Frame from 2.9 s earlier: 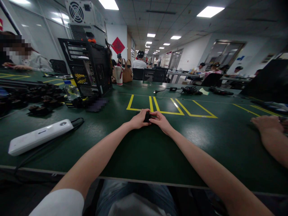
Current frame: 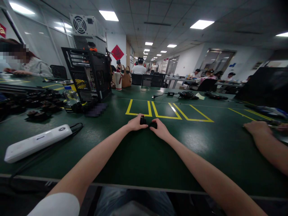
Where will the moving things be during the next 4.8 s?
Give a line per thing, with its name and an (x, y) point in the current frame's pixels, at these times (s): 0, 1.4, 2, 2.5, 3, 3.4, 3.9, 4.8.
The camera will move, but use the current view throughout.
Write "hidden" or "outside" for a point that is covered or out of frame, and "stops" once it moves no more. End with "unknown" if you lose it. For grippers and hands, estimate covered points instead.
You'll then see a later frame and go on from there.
small black plastic part: (143, 121) hidden hidden hidden (75, 145) (133, 124) (146, 121) (144, 124)

